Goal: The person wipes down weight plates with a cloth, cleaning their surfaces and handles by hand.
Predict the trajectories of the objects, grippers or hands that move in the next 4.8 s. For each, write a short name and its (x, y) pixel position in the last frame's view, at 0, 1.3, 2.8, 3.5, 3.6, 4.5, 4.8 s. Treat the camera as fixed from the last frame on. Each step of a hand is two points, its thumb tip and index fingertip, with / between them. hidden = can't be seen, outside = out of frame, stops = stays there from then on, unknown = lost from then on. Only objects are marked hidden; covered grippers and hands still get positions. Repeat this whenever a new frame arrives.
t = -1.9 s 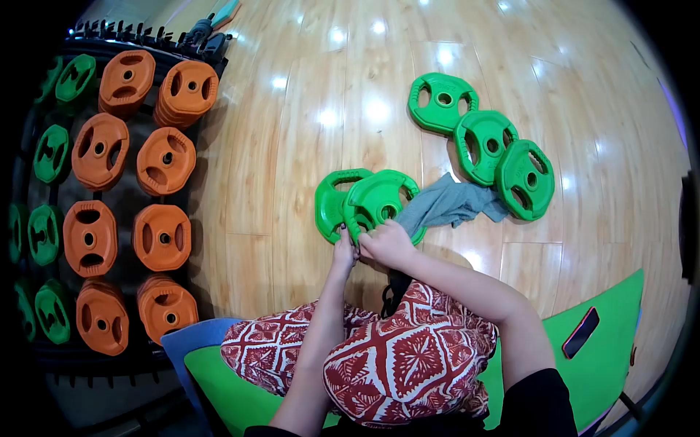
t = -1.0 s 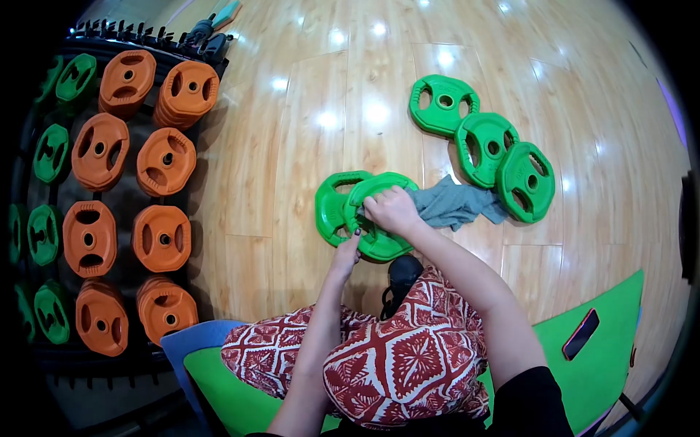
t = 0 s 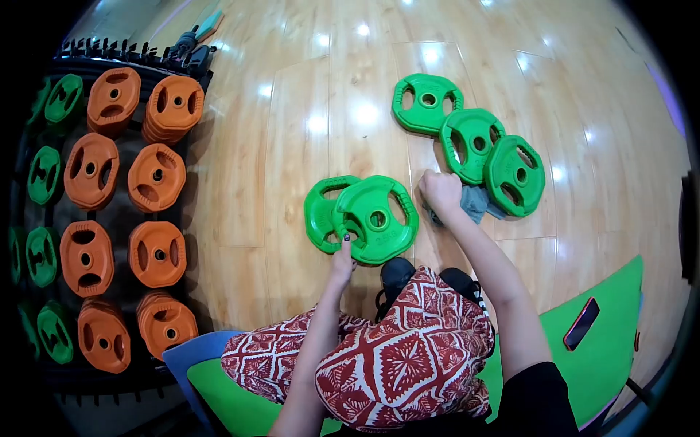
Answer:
gray cleaning cloth: (472, 203) (468, 211) (473, 214) (463, 222) (466, 221) (469, 215) (469, 214)
right hand: (426, 178)/(430, 184) (412, 217)/(419, 218) (419, 212)/(427, 209) (388, 206)/(394, 204) (398, 219)/(403, 217) (394, 201)/(395, 195) (405, 217)/(403, 212)

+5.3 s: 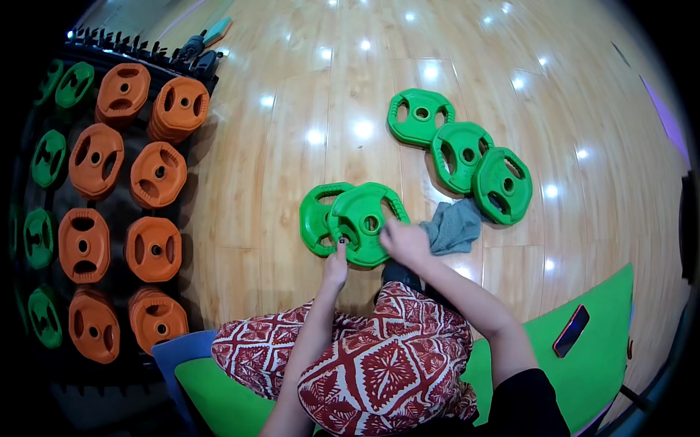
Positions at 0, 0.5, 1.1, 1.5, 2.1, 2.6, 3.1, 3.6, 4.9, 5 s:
green weight plate: (369, 224) (371, 224) (371, 237) (371, 237) (368, 218) (373, 212) (383, 213) (385, 202) (400, 215) (397, 215)
gray cleaning cloth: (452, 226) (455, 227) (455, 258) (458, 243) (428, 224) (442, 214) (446, 209) (426, 215) (435, 210) (420, 202)
left hand: (340, 239)/(348, 264) (340, 238)/(344, 261) (341, 226)/(327, 248) (342, 178)/(321, 177) (350, 245)/(345, 267) (349, 226)/(351, 243) (368, 227)/(370, 245) (375, 203)/(381, 220) (391, 229)/(369, 220) (391, 230)/(367, 222)
right hand: (384, 232)/(393, 232) (394, 225)/(401, 227) (417, 222)/(425, 216) (409, 187)/(422, 185) (351, 267)/(356, 261) (384, 225)/(392, 227) (422, 213)/(426, 217) (430, 197)/(434, 201) (439, 187)/(447, 194) (419, 188)/(430, 198)

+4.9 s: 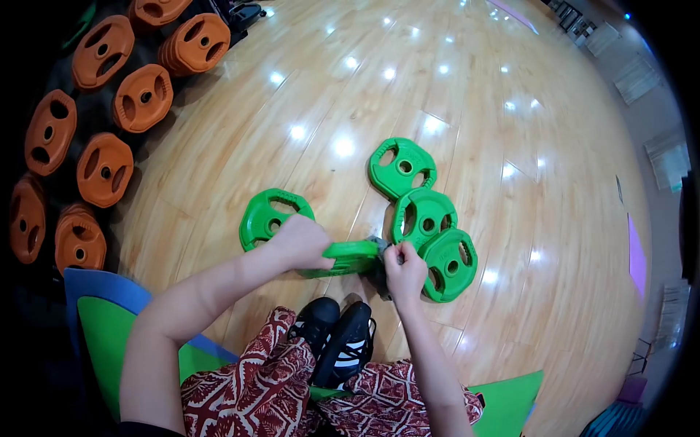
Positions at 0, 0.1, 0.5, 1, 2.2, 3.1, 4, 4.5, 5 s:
green weight plate: (345, 257) (341, 256) (349, 269) (351, 274) (354, 280) (365, 261) (352, 243) (349, 242) (343, 239)
gray cleaning cloth: (378, 265) (369, 256) (378, 267) (385, 270) (377, 261) (391, 280) (369, 267) (374, 269) (364, 266)
left hand: (330, 265)/(313, 248) (330, 267)/(311, 249) (334, 285)/(320, 271) (335, 288)/(322, 275) (340, 266)/(339, 260) (353, 286)/(340, 266) (341, 253)/(332, 242) (337, 253)/(327, 241) (332, 253)/(317, 238)
right hand: (392, 247)/(396, 256) (373, 243)/(380, 256) (393, 247)/(397, 254) (403, 251)/(406, 259) (377, 279)/(381, 285) (354, 274)/(359, 269) (384, 238)/(387, 243) (405, 228)/(405, 235) (381, 242)/(382, 244)

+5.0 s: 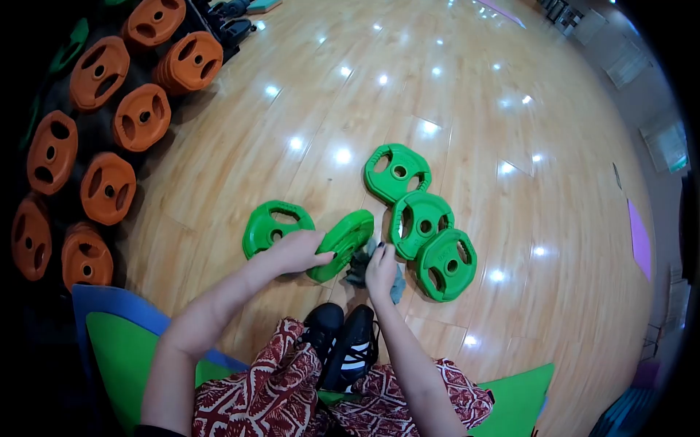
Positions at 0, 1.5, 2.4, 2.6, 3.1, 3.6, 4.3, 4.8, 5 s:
green weight plate: (342, 245) (315, 247) stops
gray cleaning cloth: (364, 270) (404, 284) (422, 305) (427, 330) (422, 322) (452, 295) (424, 306) (430, 309) (454, 313)
green weight plate: (447, 265) (448, 259) (453, 283) (452, 310) (409, 292) (406, 267) (414, 285) (418, 291) (438, 287)
left hand: (332, 258)/(317, 245) (276, 252)/(270, 252) (333, 265)/(326, 264) (350, 271)/(342, 271) (394, 316)/(395, 294) (390, 289)/(389, 273) (400, 301)/(396, 284) (402, 307)/(400, 292) (403, 310)/(402, 295)
right hand: (379, 246)/(381, 248) (437, 281)/(445, 278) (452, 315)/(460, 299) (465, 336)/(465, 326) (428, 305)/(422, 292) (498, 254)/(503, 254) (436, 263)/(443, 267) (450, 271)/(454, 277) (416, 289)/(424, 293)

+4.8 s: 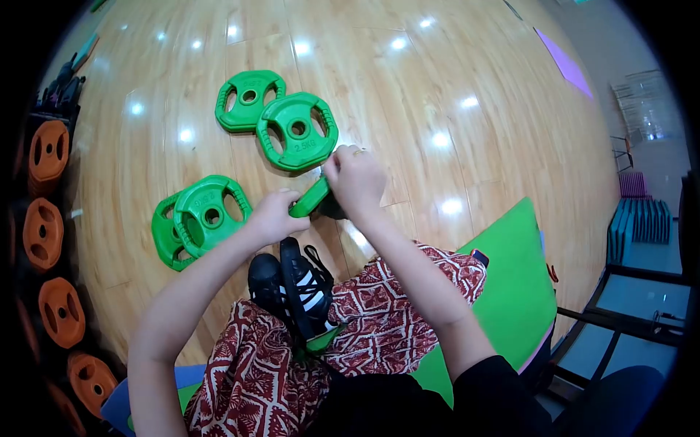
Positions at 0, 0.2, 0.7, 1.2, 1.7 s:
gray cleaning cloth: (332, 208) (358, 198) (328, 201) (339, 202) (357, 192)
green weight plate: (312, 197) (330, 181) (322, 195) (315, 199) (293, 217)
left hand: (306, 223)/(297, 208) (308, 225)/(301, 209) (312, 229)/(302, 215) (299, 236)/(291, 219) (289, 240)/(277, 226)
right hand: (330, 157)/(338, 160) (300, 198)/(310, 196) (325, 181)/(334, 185) (343, 162)/(350, 168) (307, 187)/(315, 191)

